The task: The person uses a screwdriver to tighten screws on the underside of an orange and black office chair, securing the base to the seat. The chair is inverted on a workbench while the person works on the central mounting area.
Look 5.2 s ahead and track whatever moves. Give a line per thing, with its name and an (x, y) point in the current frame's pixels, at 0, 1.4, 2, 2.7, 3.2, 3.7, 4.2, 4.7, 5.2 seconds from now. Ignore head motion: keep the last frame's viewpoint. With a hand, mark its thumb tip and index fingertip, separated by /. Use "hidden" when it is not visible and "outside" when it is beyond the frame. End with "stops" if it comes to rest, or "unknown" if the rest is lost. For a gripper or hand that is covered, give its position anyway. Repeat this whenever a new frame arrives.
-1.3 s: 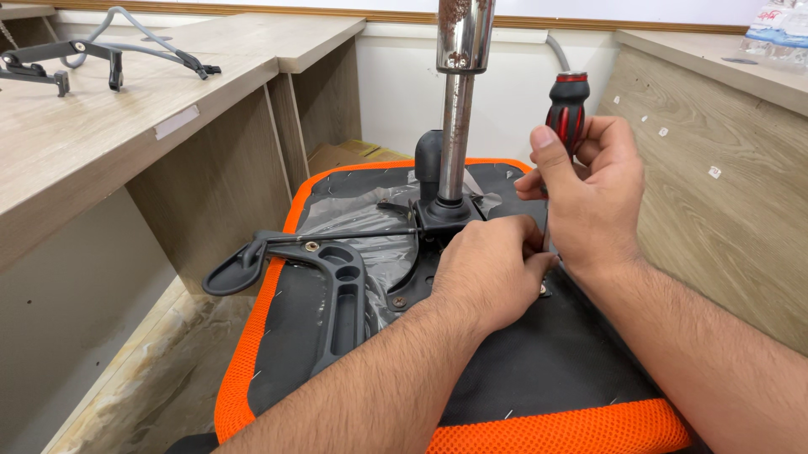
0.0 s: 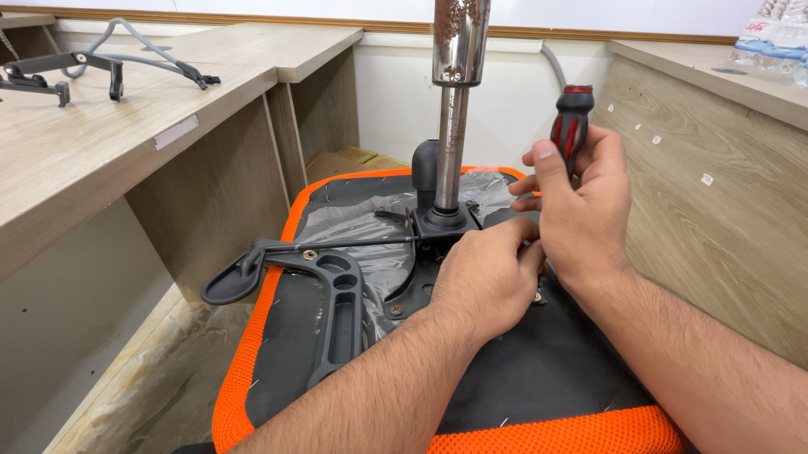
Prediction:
left hand: (540, 246)/(538, 247) (541, 293)/(538, 267) stops
right hand: (545, 143)/(557, 136) (568, 129)/(574, 134) (553, 132)/(557, 131) (546, 136)/(559, 137) (569, 127)/(551, 139) (570, 126)/(552, 137) (548, 134)/(561, 137) (572, 125)/(551, 140) (555, 128)/(561, 131)

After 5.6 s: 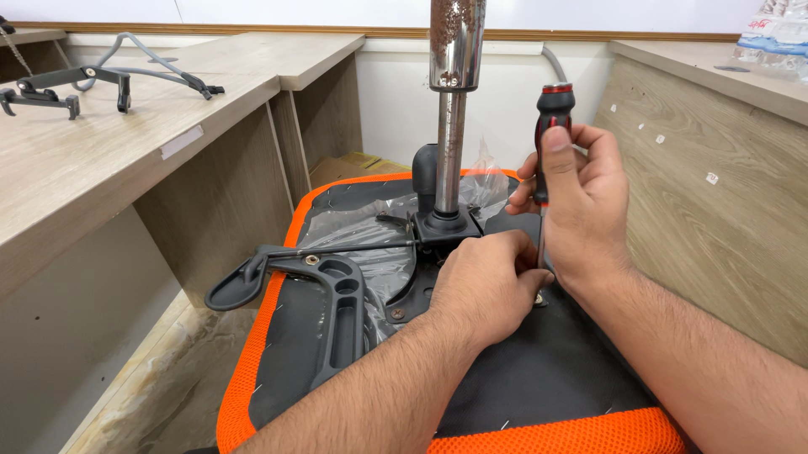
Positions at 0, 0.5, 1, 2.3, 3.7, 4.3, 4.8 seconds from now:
left hand: (547, 280)/(531, 275) (548, 291)/(529, 276) (548, 284)/(530, 278) (549, 291)/(539, 274) (540, 261)/(539, 252) (544, 266)/(537, 254) (550, 276)/(542, 266)
right hand: (559, 133)/(550, 141) (554, 131)/(547, 142) (555, 132)/(545, 142) (570, 126)/(557, 138) (591, 115)/(525, 157) (592, 113)/(533, 154) (595, 111)/(536, 161)

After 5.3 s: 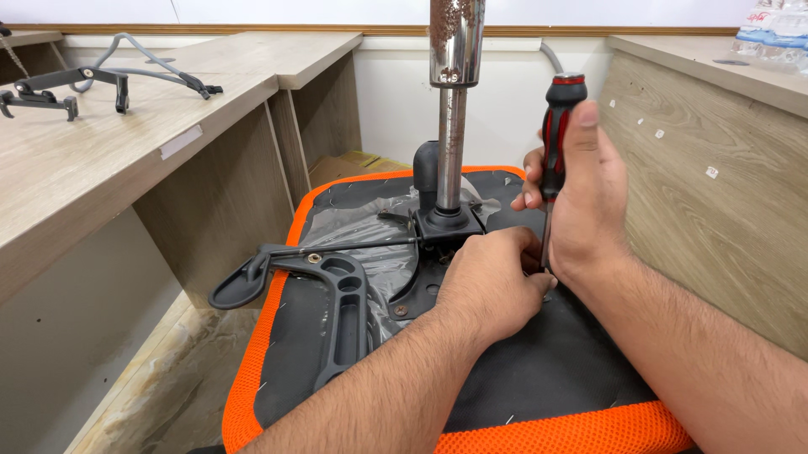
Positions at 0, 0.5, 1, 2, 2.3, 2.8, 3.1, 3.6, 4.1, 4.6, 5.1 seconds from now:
red and black screwdriver: (554, 146) (552, 144) (562, 143) (546, 121) (563, 124) (555, 138) (559, 142) (555, 143) (557, 143) (542, 140) (561, 134)
left hand: (549, 285)/(539, 267) (545, 293)/(536, 272) (546, 295)/(535, 275) (548, 278)/(534, 271) (548, 266)/(537, 264) (550, 287)/(543, 271) (548, 292)/(539, 273) (544, 292)/(539, 269) (546, 291)/(538, 270) (543, 291)/(532, 247) (544, 290)/(530, 254)
right hand: (598, 107)/(543, 140) (584, 111)/(548, 142) (601, 108)/(543, 136) (546, 121)/(529, 143) (552, 117)/(541, 145) (582, 112)/(562, 129) (596, 112)/(562, 133) (600, 111)/(541, 140) (599, 113)/(551, 140) (557, 122)/(531, 144) (530, 129)/(542, 136)

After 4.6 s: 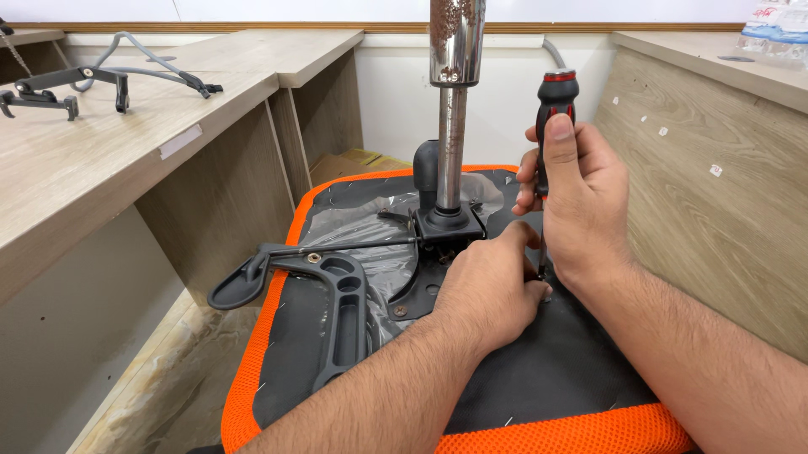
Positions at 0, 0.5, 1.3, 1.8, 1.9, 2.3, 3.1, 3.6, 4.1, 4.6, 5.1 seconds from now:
red and black screwdriver: (543, 139) (561, 133) (568, 131) (573, 125) (567, 120) (552, 130) (561, 129) (554, 121) (562, 131) (549, 130) (539, 132)
left hand: (543, 292)/(532, 247) (544, 290)/(530, 254) (544, 294)/(528, 264) (542, 295)/(525, 268) (541, 294)/(525, 267) (544, 293)/(528, 262) (546, 292)/(539, 256) (544, 295)/(535, 255) (543, 295)/(531, 264) stops
right hand: (558, 120)/(531, 143) (530, 128)/(543, 135) (540, 132)/(560, 135) (557, 126)/(543, 134) (556, 127)/(537, 135) (531, 135)/(538, 144) (538, 135)/(539, 145) (551, 133)/(536, 142) (540, 135)/(551, 135) (525, 143)/(536, 140) (515, 148)/(535, 137)

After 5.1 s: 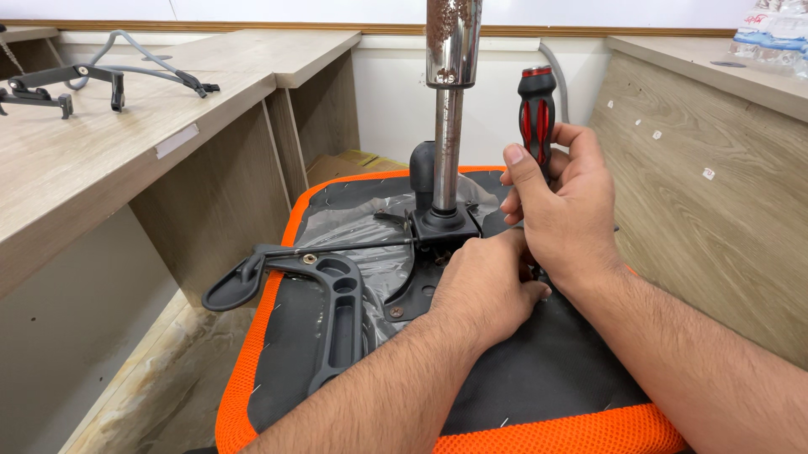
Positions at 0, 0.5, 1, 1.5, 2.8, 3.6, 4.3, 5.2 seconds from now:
right hand: (513, 150)/(533, 139) (514, 150)/(534, 141) (536, 138)/(527, 142) (523, 139)/(522, 141) (542, 130)/(530, 148) (557, 125)/(524, 148) (548, 126)/(531, 139) (537, 134)/(534, 146)

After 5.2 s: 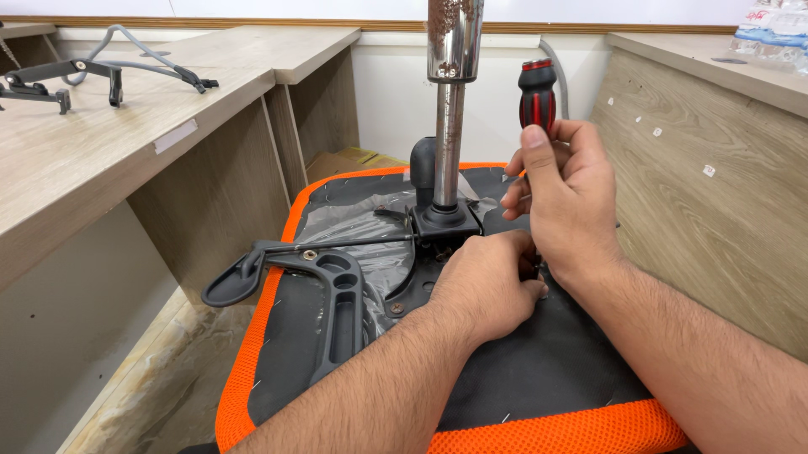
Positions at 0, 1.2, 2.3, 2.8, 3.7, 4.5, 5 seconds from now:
right hand: (537, 130)/(533, 143) (545, 126)/(525, 144) (535, 130)/(524, 143) (551, 123)/(532, 143) (527, 137)/(526, 143) (554, 128)/(524, 147) (552, 124)/(538, 136)

